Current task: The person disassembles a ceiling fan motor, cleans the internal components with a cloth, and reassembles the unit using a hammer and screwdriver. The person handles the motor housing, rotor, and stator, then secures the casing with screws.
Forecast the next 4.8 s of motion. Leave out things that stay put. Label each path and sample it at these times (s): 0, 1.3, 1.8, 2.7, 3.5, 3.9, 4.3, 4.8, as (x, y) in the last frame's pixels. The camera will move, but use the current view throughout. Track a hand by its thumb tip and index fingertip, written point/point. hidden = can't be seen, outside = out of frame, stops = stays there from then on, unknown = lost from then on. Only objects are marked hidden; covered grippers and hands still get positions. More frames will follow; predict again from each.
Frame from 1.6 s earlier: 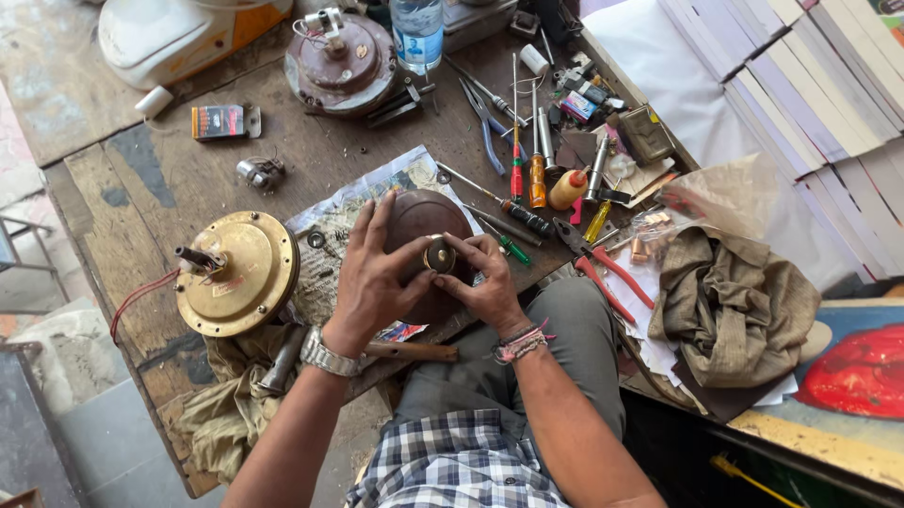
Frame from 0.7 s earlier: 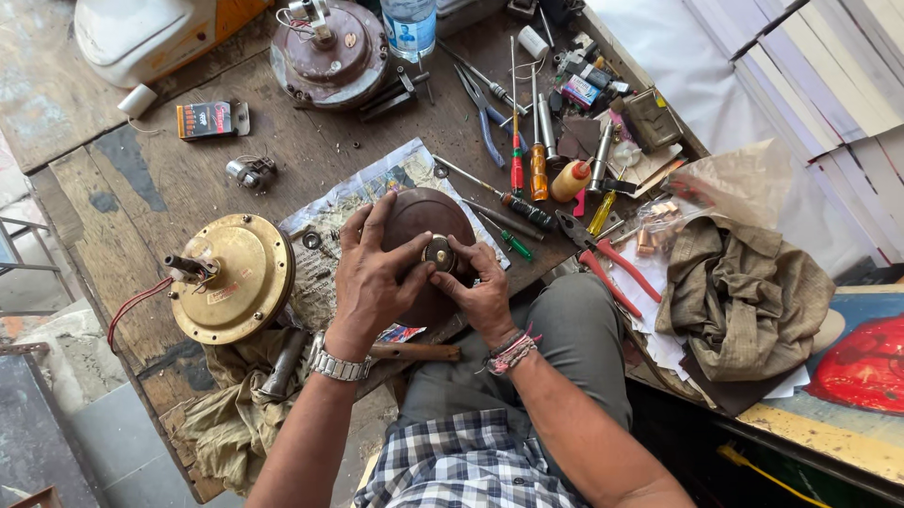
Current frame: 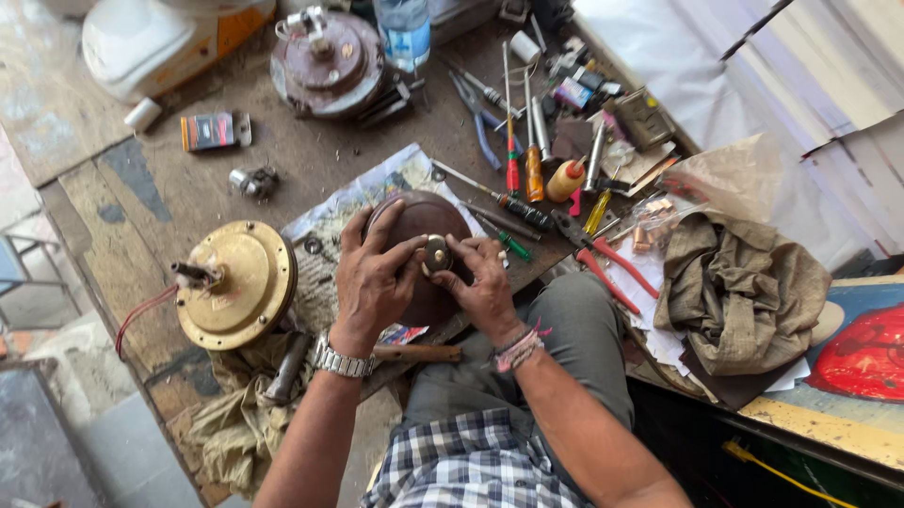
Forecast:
small round brass cap: (436, 254) (427, 258) (430, 259) (425, 265) (417, 264) (420, 258) (420, 261) (415, 263)
left hand: (421, 255)/(419, 235) (367, 238)/(357, 216) (366, 237)/(356, 213) (366, 246)/(357, 220) (357, 237)/(349, 214) stops
right hand: (432, 282)/(448, 239) (410, 275)/(410, 240) (416, 277)/(431, 235) (389, 286)/(402, 215) (431, 263)/(438, 234) (446, 269)/(439, 235) (452, 276)/(440, 235) (440, 285)/(421, 246)

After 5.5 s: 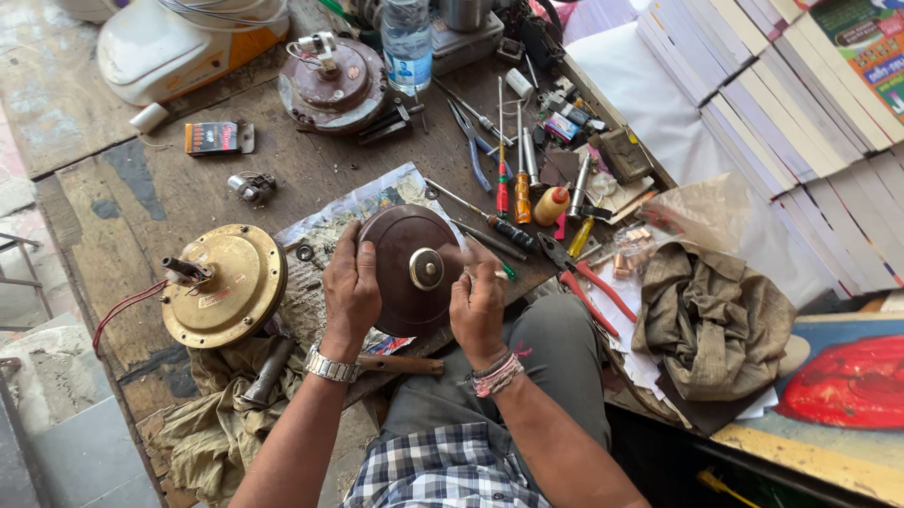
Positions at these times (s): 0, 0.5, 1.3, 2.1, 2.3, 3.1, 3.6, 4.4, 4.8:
dark brown fan motor housing: (410, 270) (406, 267) (413, 266) (409, 260) (433, 261) (447, 259) (424, 272) (462, 261) (457, 265)
small round brass cap: (427, 268) (451, 281) (462, 202) (435, 163) stops
left hand: (362, 243)/(354, 219) (363, 242)/(354, 219) (367, 240)/(358, 217) (380, 260)/(377, 232) (388, 252)/(390, 225) (359, 249)/(403, 238) (405, 264)/(448, 248) (434, 243)/(421, 216) (429, 247)/(426, 218)
right hand: (459, 283)/(450, 247) (424, 287)/(443, 255) (485, 267)/(492, 245) (470, 262)/(465, 245) (491, 257)/(466, 236) (505, 265)/(487, 236) (479, 276)/(468, 242) (487, 266)/(470, 240) (488, 287)/(473, 230)

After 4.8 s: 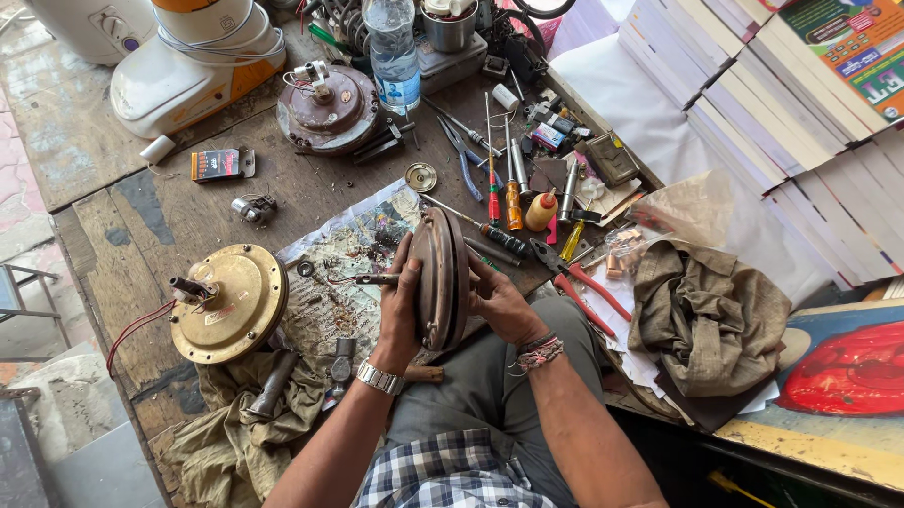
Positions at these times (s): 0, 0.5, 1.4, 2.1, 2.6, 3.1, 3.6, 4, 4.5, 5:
dark brown fan motor housing: (441, 279) (439, 278) (401, 297) (370, 275) (379, 269) (412, 272) (402, 277) (403, 268) (404, 273) (410, 281)
wooden-handled hammer: (363, 370) (363, 370) (363, 370) (369, 383) (488, 386) (419, 335) (457, 340) (418, 325) (428, 318) (426, 342)
left hand: (411, 263)/(410, 236) (417, 267)/(406, 236) (382, 288)/(430, 279) (356, 275)/(394, 260) (374, 266)/(406, 248) (406, 269)/(432, 255) (401, 268)/(433, 254) (399, 270)/(432, 258) (394, 271)/(431, 259) (390, 268)/(427, 256)
right hand: (471, 300)/(456, 245) (466, 296)/(454, 250) (432, 312)/(465, 249) (398, 374)/(393, 363) (516, 405)/(520, 374) (467, 351)/(477, 316) (499, 376)/(501, 345) (471, 348)/(477, 320) (474, 341)/(481, 316) (462, 348)/(471, 319)

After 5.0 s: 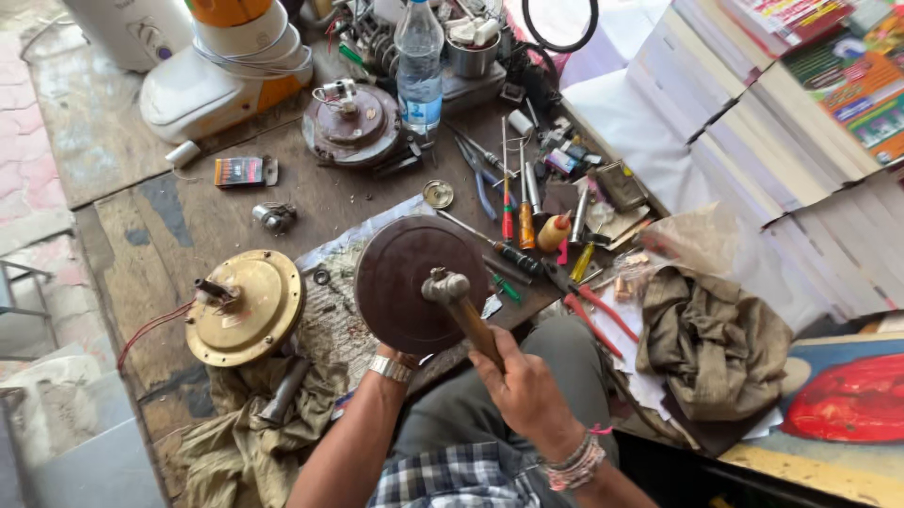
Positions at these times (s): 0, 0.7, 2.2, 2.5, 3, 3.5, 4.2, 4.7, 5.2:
dark brown fan motor housing: (421, 284) (413, 274) (407, 266) (410, 276) (396, 264) (406, 271) (406, 281) (405, 282) (344, 251)
wooden-handled hammer: (468, 317) (497, 311) (473, 289) (457, 298) (490, 336) (634, 399) (465, 314) (487, 295) (442, 374)
left hand: (402, 270)/(439, 260) (397, 263)/(437, 252) (379, 266)/(423, 254) (382, 269)/(426, 257) (365, 259)/(410, 242) (388, 259)/(431, 244) (384, 261)/(424, 250) (384, 263)/(422, 251) (310, 245)/(343, 227)
right hand: (475, 347)/(484, 319) (511, 378)/(511, 354) (496, 357)/(500, 324) (471, 348)/(480, 320) (498, 371)/(487, 357) (565, 425)/(548, 430) (481, 346)/(486, 328) (491, 338)/(492, 320) (457, 402)/(458, 363)

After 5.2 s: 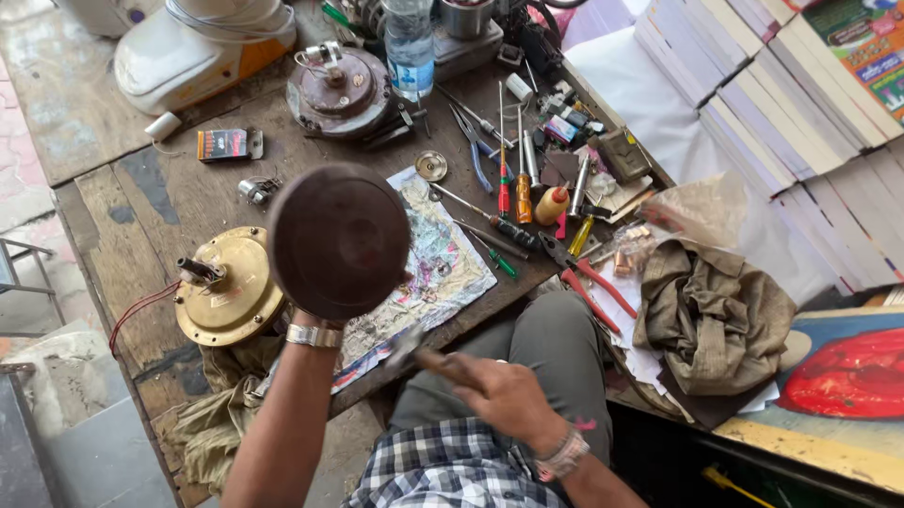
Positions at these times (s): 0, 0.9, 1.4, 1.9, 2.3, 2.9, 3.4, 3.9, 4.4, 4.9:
dark brown fan motor housing: (339, 240) (283, 278) (260, 293) (236, 300) (287, 283) (439, 272) stops
wooden-handled hammer: (438, 364) (365, 402) stops
dirty newspaper sheet: (414, 275) (392, 266) (354, 283) (353, 289) (367, 257) stops
left hand: (304, 233)/(339, 215) (236, 296)/(279, 251) (216, 300)/(256, 252) (205, 311)/(243, 261) (254, 273)/(282, 238) (444, 262)/(434, 229) (410, 312)/(382, 265) (327, 284)/(322, 292) (337, 288)/(330, 286) (345, 288)/(339, 286)
right hand: (454, 391)/(456, 352) (469, 287)/(486, 280) (383, 336)/(371, 329) (420, 301)/(414, 291) (491, 284)/(493, 267) (512, 261)/(511, 251) (507, 265)/(509, 253) (500, 265)/(504, 266) stops

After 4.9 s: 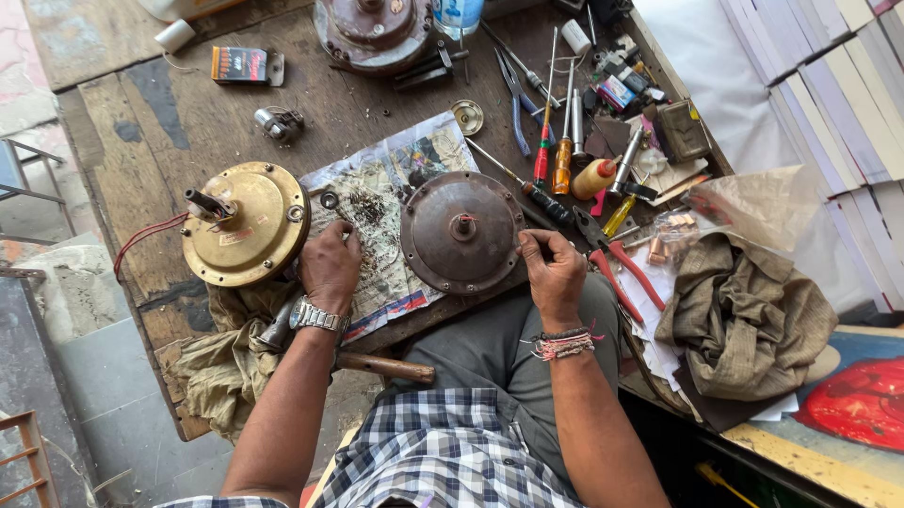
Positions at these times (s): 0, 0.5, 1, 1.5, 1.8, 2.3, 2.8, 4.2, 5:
small metal screw: hidden (459, 281) (552, 230) (552, 226) (551, 227) (530, 240) (519, 239) (508, 241) (509, 240)
left hand: (357, 234)/(351, 231) (457, 284)/(458, 271) (492, 226)/(452, 156) (482, 225)/(433, 178) (483, 228)/(434, 183) (480, 222)/(432, 181) stops
right hand: (522, 236)/(527, 236) (461, 293)/(457, 266) (556, 232)/(558, 224) (552, 232)/(557, 223) (551, 232)/(555, 222) (538, 240)/(541, 229) (522, 247)/(520, 238) (511, 247)/(519, 240) (512, 246)/(513, 236)

